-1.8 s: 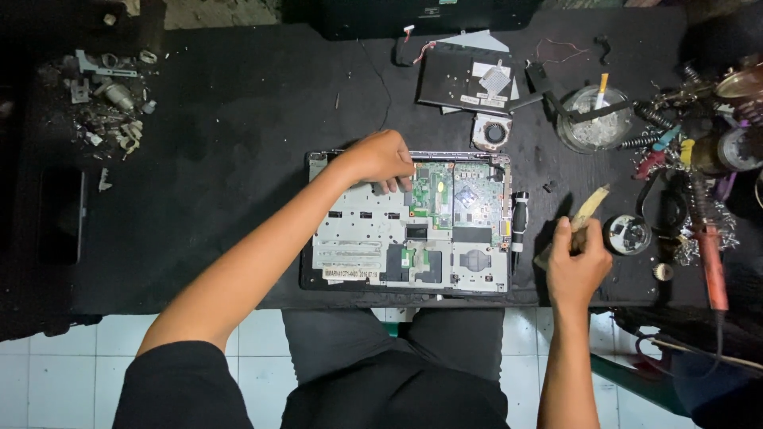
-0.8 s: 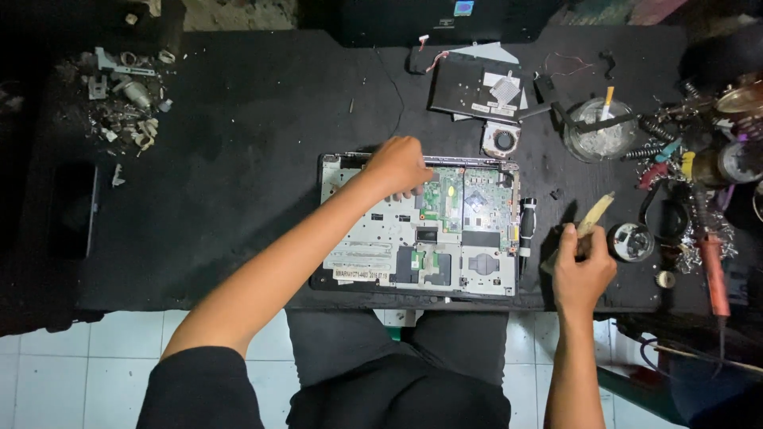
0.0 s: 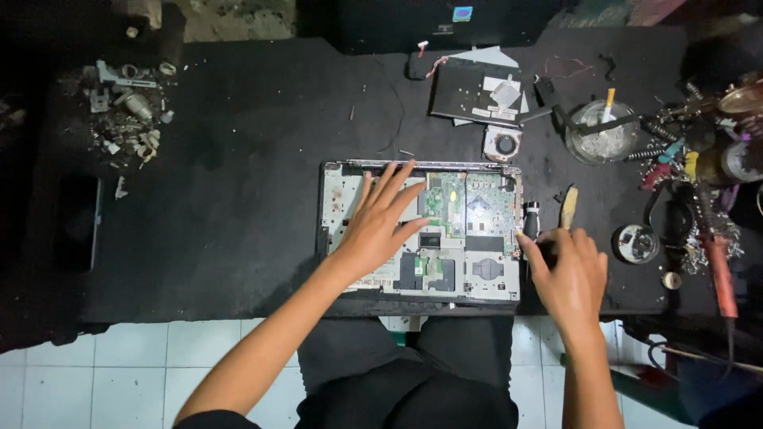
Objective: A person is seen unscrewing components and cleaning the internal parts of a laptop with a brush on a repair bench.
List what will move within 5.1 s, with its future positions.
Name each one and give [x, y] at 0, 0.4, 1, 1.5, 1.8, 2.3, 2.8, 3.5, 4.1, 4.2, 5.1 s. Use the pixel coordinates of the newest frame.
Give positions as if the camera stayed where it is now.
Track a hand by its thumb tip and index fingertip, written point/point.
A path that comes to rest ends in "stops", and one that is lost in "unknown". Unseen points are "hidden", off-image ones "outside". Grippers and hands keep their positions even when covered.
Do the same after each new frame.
wooden-handled paintbrush: [566, 219] [576, 208] [488, 154] [473, 167] [472, 168] [471, 170] [525, 169] [495, 235] stops
left hand: [430, 220]/[426, 185] [426, 217]/[424, 182] [426, 214]/[428, 185] [429, 214]/[419, 177] [429, 214]/[421, 176] [430, 213]/[422, 175] [429, 215]/[430, 181] [427, 226]/[431, 181] [418, 195]/[443, 176] [419, 196]/[442, 177] [420, 208]/[432, 179]
right hand: [520, 243]/[543, 245] [563, 226]/[587, 230] [487, 156]/[470, 150] [463, 170]/[458, 171] [463, 172]/[455, 170] [461, 175]/[456, 179] [516, 166]/[500, 164] [488, 237]/[477, 232] stops

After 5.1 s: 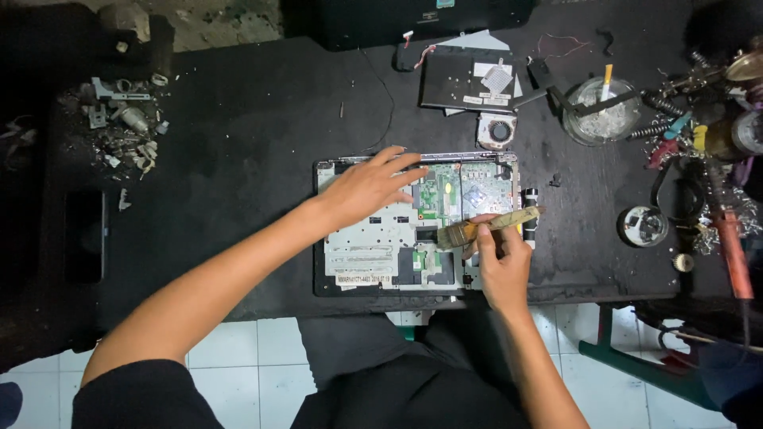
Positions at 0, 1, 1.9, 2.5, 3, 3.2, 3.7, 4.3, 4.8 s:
wooden-handled paintbrush: [488, 225] [486, 223] [465, 167] [576, 187] [562, 188] stops
black and silver screwdriver: [529, 218] [529, 218] [529, 218] [529, 218] [531, 214] [495, 260] [369, 291] [352, 323] [347, 308]
small metal screwdriver bit: [398, 146] [398, 146] [398, 146] [398, 146] [398, 146] [398, 146] [398, 146] [405, 149] [412, 153]
left hand: [412, 202]/[422, 172] [428, 201]/[429, 162] [427, 218]/[412, 173] [424, 217]/[418, 172] [409, 207]/[412, 183] [422, 233]/[429, 202] [370, 298]/[360, 323] [355, 322]/[377, 332] [354, 307]/[382, 302]
right hand: [483, 227]/[471, 222] [483, 226]/[470, 222] [454, 168]/[451, 168] [563, 196]/[580, 196] [536, 239]/[539, 244] [509, 267]/[507, 254] [436, 265]/[424, 253] [392, 142]/[403, 133] [395, 150]/[396, 152]

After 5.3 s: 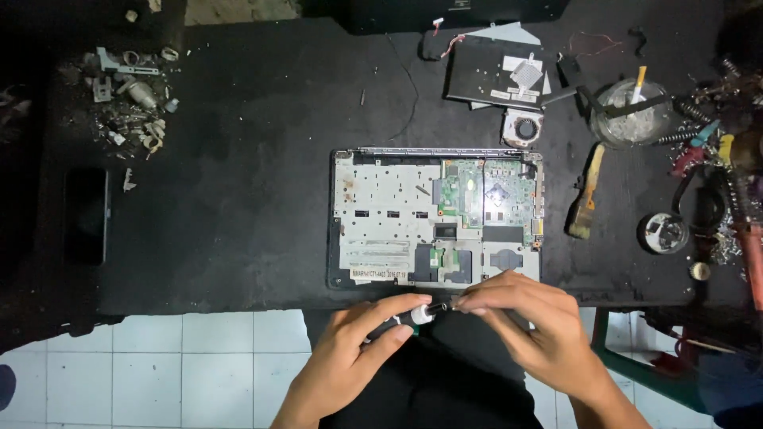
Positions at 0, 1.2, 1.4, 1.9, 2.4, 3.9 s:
black and silver screwdriver: [399, 319] [513, 184] [519, 158] [504, 165] stops
small metal screwdriver bit: [448, 306] hidden hidden [456, 166] stops
left hand: [405, 328]/[425, 296] [424, 216]/[425, 197] [449, 189]/[438, 149] [456, 194]/[444, 164] stops
right hand: [472, 311]/[461, 303] [507, 200]/[490, 212] [472, 158]/[465, 161] [461, 167]/[470, 165] stops

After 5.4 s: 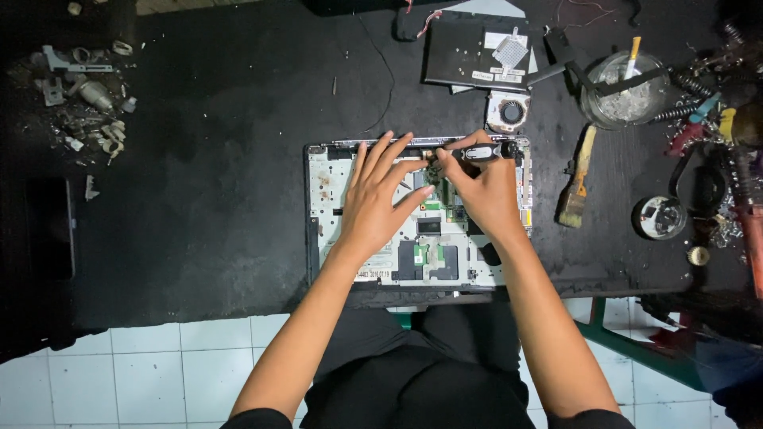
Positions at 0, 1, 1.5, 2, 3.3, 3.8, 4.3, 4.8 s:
black and silver screwdriver: [484, 151] [485, 152] [494, 150] [503, 149] [486, 153] stops
right hand: [441, 157]/[447, 155] [442, 157]/[447, 156] [448, 152]/[451, 151] [457, 141]/[462, 142] [442, 150]/[449, 149] [442, 152]/[449, 152] [446, 151]/[451, 152] [444, 157]/[449, 157]

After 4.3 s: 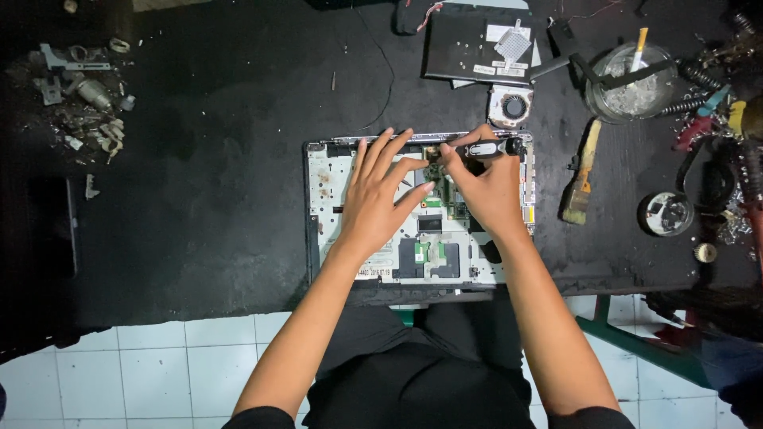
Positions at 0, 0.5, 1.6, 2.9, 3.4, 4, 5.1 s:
black and silver screwdriver: [489, 148] [486, 149] [485, 148] [485, 145] [463, 159] [484, 133] [455, 122]
left hand: [434, 186]/[428, 164] [434, 185]/[426, 167] [435, 185]/[426, 167] [435, 186]/[419, 157] [399, 170]/[409, 158] [403, 169]/[407, 160] [406, 171]/[407, 162]
right hand: [446, 147]/[452, 149] [444, 154]/[450, 154] [442, 153]/[450, 152] [439, 149]/[447, 148] [429, 161]/[440, 145] [438, 143]/[448, 135] [435, 144]/[467, 90]

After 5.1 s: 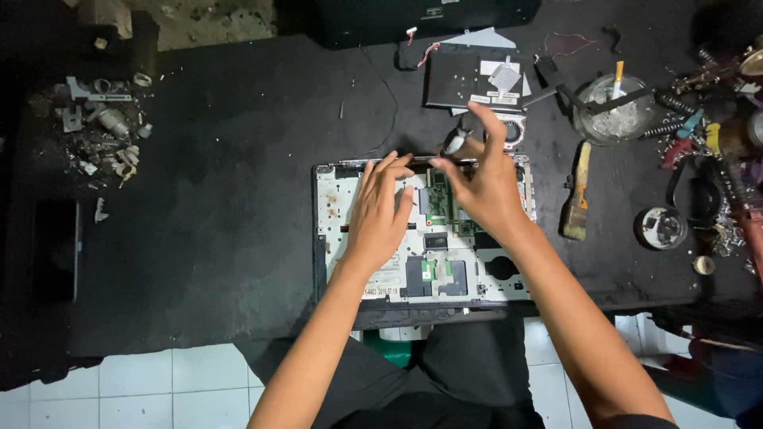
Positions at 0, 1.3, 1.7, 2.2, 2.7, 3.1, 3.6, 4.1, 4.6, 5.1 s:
black and silver screwdriver: [458, 139] [404, 223] [391, 209] [366, 196] [386, 194] [393, 197] [392, 197] [396, 204] [415, 209] [412, 225]
small metal screwdriver bit: hidden [450, 247] [562, 213] [550, 217] [550, 217] [550, 217] [550, 217] [550, 217] hidden hidden
small metal screwdriver bit: [412, 199] [412, 199] [412, 199] [413, 202] [439, 213] [439, 214] [435, 213] [437, 224] [449, 236] [445, 251]
left hand: [413, 187]/[413, 179] [383, 192]/[389, 215] [359, 186]/[367, 203] [329, 173]/[354, 195] [354, 170]/[369, 194] [361, 170]/[377, 189] [370, 174]/[380, 193] [364, 172]/[379, 196] [405, 174]/[399, 199] [415, 184]/[410, 192]
right hand: [439, 162]/[469, 109] [454, 254]/[450, 255] [563, 216]/[571, 219] [417, 208]/[420, 195] [446, 218]/[441, 207] [443, 220]/[436, 212] [442, 217]/[435, 214] [434, 223]/[436, 208] [518, 106]/[533, 97] [506, 78]/[529, 64]

